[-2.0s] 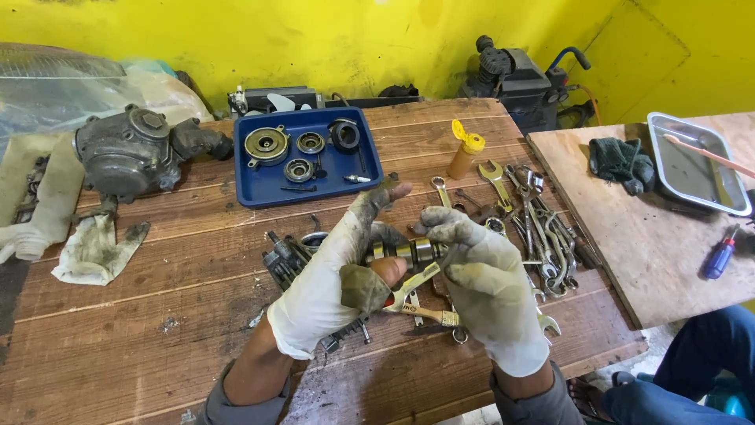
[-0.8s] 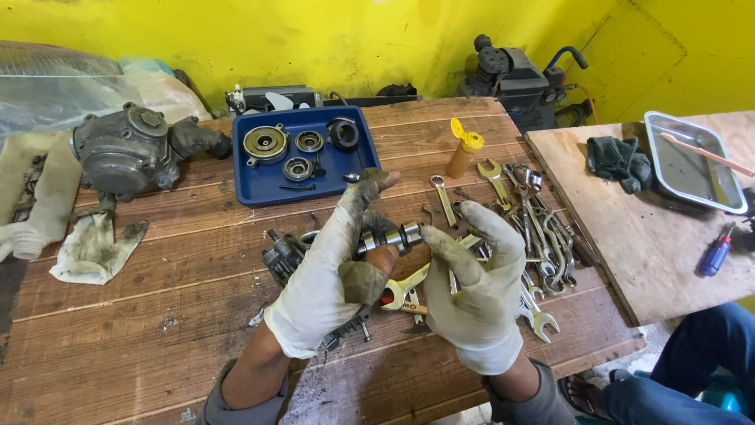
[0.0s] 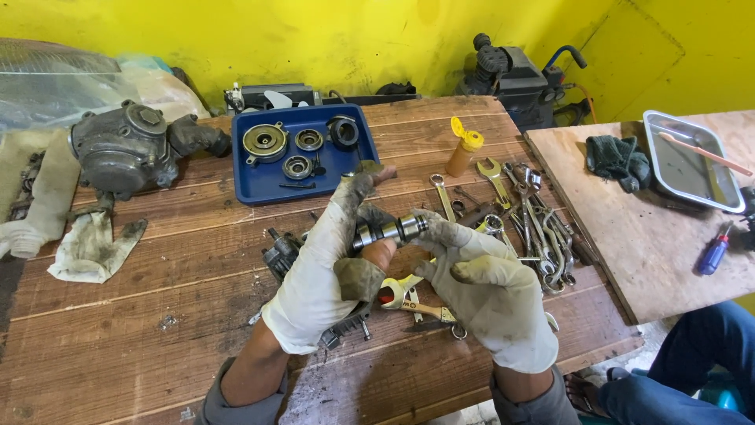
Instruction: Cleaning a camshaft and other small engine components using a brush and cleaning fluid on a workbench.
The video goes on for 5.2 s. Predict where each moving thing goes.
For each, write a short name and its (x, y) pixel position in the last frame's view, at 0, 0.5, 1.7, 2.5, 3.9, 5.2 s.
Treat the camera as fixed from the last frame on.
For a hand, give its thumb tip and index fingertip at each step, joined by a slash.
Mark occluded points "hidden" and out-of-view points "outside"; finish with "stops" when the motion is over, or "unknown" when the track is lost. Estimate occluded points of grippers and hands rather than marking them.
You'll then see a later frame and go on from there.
right hand: (465, 272)/(435, 229) (441, 250)/(433, 237) (451, 242)/(433, 233) (439, 265)/(441, 232) (459, 277)/(428, 225) (451, 271)/(436, 223)

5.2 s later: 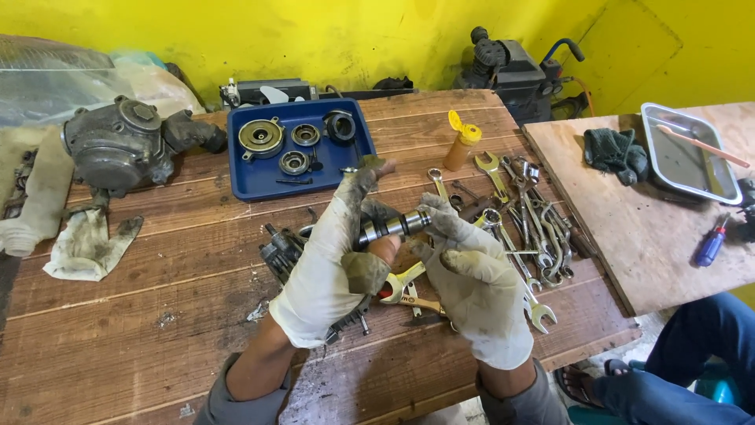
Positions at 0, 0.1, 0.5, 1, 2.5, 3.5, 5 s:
steel camshaft: (393, 227) (392, 225) (399, 227) (413, 241) (397, 326) (368, 349) (372, 393)
oil bottle with yellow flip cap: (461, 148) (461, 148) (461, 148) (461, 148) (461, 148) (461, 148) (432, 350)
left hand: (385, 245)/(391, 166) (382, 250)/(387, 162) (397, 240)/(398, 168) (393, 247)/(413, 183) (248, 362)/(254, 323) (374, 362)/(371, 340) (376, 401)/(367, 380)
right hand: (451, 265)/(436, 217) (452, 265)/(435, 215) (437, 254)/(432, 206) (436, 267)/(417, 245) (386, 343)/(393, 305) (391, 393)/(404, 337) (418, 362)/(429, 303)

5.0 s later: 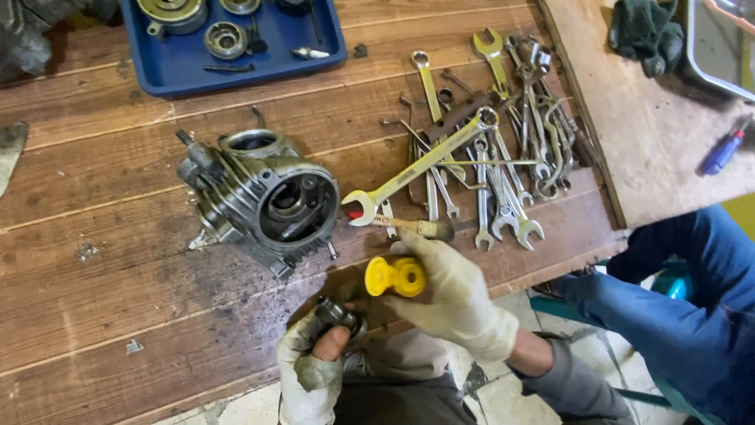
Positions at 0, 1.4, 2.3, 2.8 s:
steel camshaft: (340, 318) (354, 319) (388, 354) (385, 341)
left hand: (343, 328)/(336, 304) (357, 332)/(355, 308) (386, 371)/(400, 338) (381, 358)/(389, 322)
right hand: (389, 292)/(401, 230) (403, 295)/(417, 273) (428, 391)/(391, 331) (403, 345)/(378, 346)

